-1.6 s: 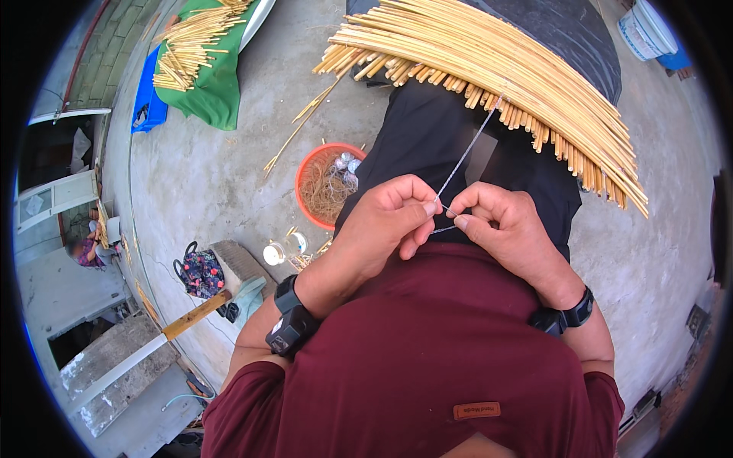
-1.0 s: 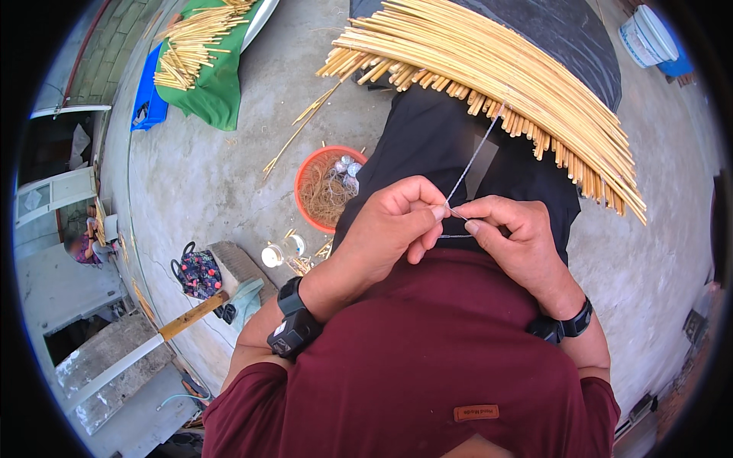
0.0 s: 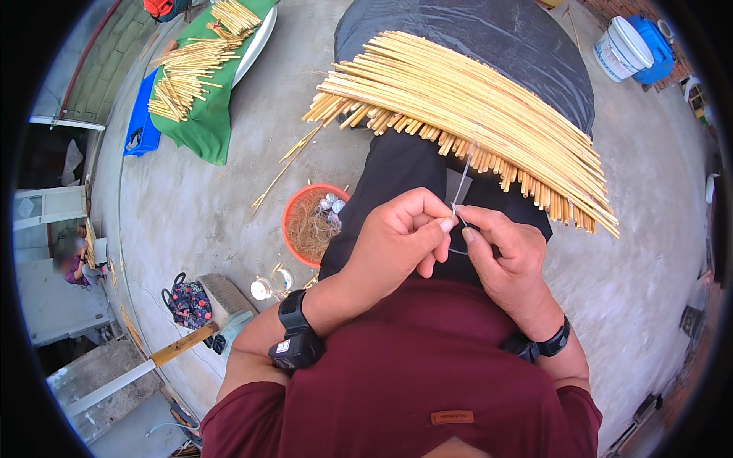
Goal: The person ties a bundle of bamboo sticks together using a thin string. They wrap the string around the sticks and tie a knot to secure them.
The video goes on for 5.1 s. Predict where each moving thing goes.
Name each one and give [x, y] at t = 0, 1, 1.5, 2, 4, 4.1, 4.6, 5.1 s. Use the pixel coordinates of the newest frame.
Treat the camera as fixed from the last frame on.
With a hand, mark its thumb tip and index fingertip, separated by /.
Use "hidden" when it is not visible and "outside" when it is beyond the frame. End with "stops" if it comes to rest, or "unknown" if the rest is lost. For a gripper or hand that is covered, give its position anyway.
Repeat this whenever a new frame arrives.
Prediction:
thin grey string: [455, 205] [537, 181] [545, 207] [525, 195] [534, 177] stops
metal needle: [462, 221] [549, 202] [547, 208] [545, 214] [539, 210] [538, 210] [534, 203] [535, 185]
left hand: [446, 220]/[449, 224] [527, 187]/[530, 191] [543, 210]/[543, 213] [520, 199]/[523, 201] [516, 192]/[527, 188] [514, 192]/[525, 187] [517, 188]/[526, 182] [521, 193]/[523, 186]
right hand: [470, 234]/[462, 213] [557, 221]/[550, 194] [568, 278]/[571, 257] [548, 231]/[543, 198] [542, 229]/[542, 189] [541, 227]/[541, 188] [533, 225]/[538, 187] [537, 208]/[542, 173]

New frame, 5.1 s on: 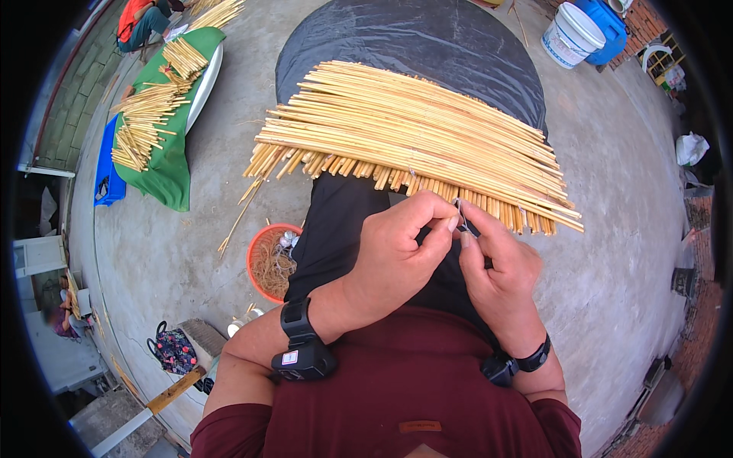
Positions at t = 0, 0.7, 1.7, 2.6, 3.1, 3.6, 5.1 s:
thin grey string: [458, 210] [476, 251] [429, 207] [423, 209] [420, 216] [423, 217] [449, 240]
metal needle: [463, 218] [495, 189] [473, 201] [446, 204] [440, 204] [433, 205] [445, 257]
left hand: [448, 227]/[449, 221] [461, 249]/[472, 239] [413, 202]/[417, 203] [416, 208]/[420, 204] [411, 208]/[415, 204] [409, 213]/[410, 211] [411, 278]/[413, 274]
right hand: [469, 239]/[466, 206] [491, 206]/[495, 176] [481, 210]/[476, 199] [447, 209]/[451, 203] [419, 214]/[413, 209] [431, 214]/[433, 214] [444, 267]/[447, 268]

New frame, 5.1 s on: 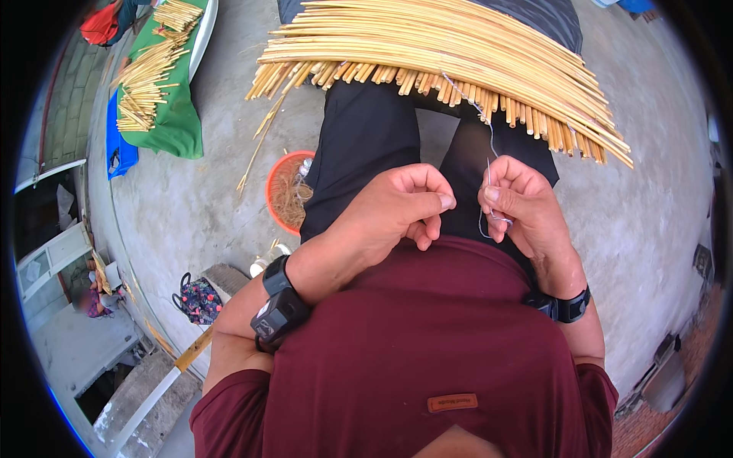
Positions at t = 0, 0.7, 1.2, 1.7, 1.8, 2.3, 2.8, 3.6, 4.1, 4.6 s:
thin grey string: [493, 152] [511, 181] [509, 181] [505, 184] [500, 185] [493, 179] [486, 188] [479, 182] [496, 182] [503, 185]
metal needle: [488, 173] [557, 167] [518, 161] [507, 160] [502, 161] [496, 165] [490, 170] [484, 173] [497, 148] [502, 158]
left hand: [447, 198]/[449, 194] [491, 166]/[494, 164] [501, 165]/[500, 168] [500, 168]/[498, 171] [497, 168]/[495, 173] [493, 178]/[489, 181] [481, 187]/[479, 186] [474, 187]/[472, 182] [462, 175]/[463, 157] [484, 176]/[493, 161]
right hand: [488, 185]/[491, 188] [555, 173]/[551, 168] [519, 170]/[518, 172] [510, 168]/[508, 170] [506, 171]/[505, 171] [505, 178]/[508, 178] [494, 182]/[493, 184] [487, 185]/[486, 188] [510, 170]/[507, 175] [511, 164]/[509, 167]

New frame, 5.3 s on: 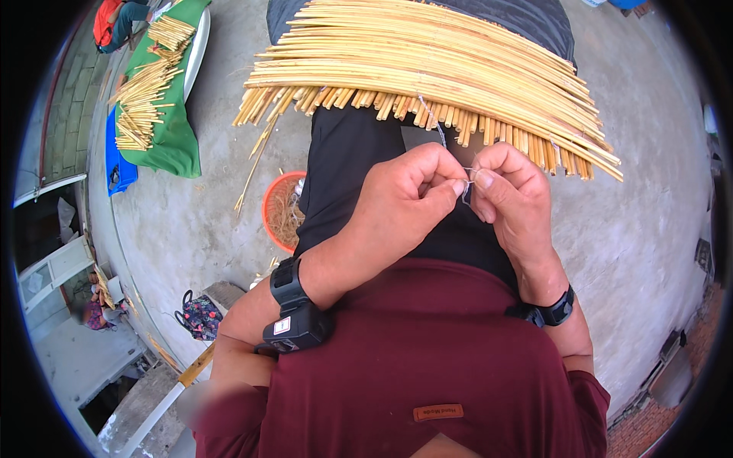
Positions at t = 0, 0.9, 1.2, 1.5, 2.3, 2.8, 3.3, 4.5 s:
thin grey string: [466, 189] [472, 168] [472, 174] [460, 195] [446, 186] stops
metal needle: [468, 168] [498, 159] [484, 180] [518, 194] [454, 206] stops
left hand: [459, 186]/[456, 189] [455, 178]/[462, 174] [456, 180]/[465, 174] [449, 195]/[457, 195] [432, 196]/[436, 199] stops
right hand: [478, 169]/[476, 172] [494, 172]/[494, 161] [487, 196]/[489, 183] [512, 209]/[514, 195] [470, 222]/[457, 200] stops

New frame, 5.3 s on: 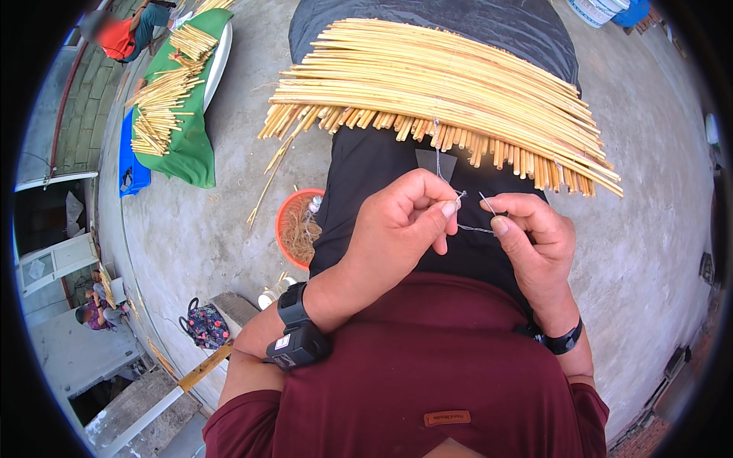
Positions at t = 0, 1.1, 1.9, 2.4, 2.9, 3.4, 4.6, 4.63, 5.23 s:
thin grey string: [462, 196] [470, 209] [463, 196] [464, 199] [469, 204] [469, 207] [473, 211] stops
metal needle: [488, 204] [481, 197] hidden hidden [499, 186] [470, 194] [482, 194] stops
left hand: [452, 208]/[454, 208] [459, 220]/[461, 216] [455, 209]/[456, 207] [453, 208]/[453, 205] [458, 211]/[457, 208] [455, 216]/[455, 210] [462, 223]/[461, 213] [462, 223]/[461, 214] [460, 238]/[471, 226]
right hand: [497, 216]/[492, 206] [480, 204]/[486, 203] [470, 213]/[464, 205] [473, 206]/[471, 207] [498, 195]/[498, 193] [473, 214]/[475, 212] [479, 207]/[484, 208] [479, 209]/[483, 210] [485, 214]/[485, 215]

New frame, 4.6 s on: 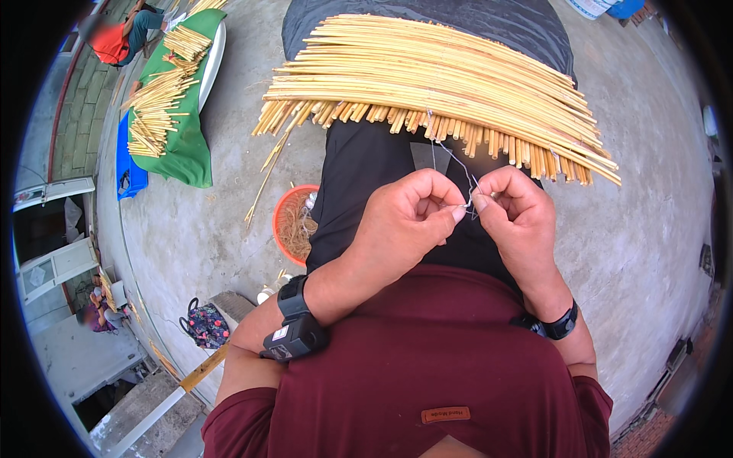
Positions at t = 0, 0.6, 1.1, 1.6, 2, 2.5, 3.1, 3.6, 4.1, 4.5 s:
metal needle: [476, 184] [481, 186] [477, 188] [476, 185] [476, 186] [481, 181] [479, 183] [475, 214] stops
left hand: [457, 214]/[456, 204] [456, 229]/[466, 216] [464, 217]/[465, 211] [461, 216]/[462, 211] [459, 218]/[461, 212] [458, 214]/[464, 210] [460, 208]/[461, 206] [459, 211]/[459, 208] stops
right hand: [474, 199]/[479, 200] [480, 204]/[481, 205] [477, 204]/[478, 203] [474, 203]/[477, 203] [474, 202]/[477, 202] [477, 198]/[481, 199] [476, 200]/[480, 201] [483, 224]/[479, 210] [489, 228]/[479, 211] [490, 232]/[479, 211]

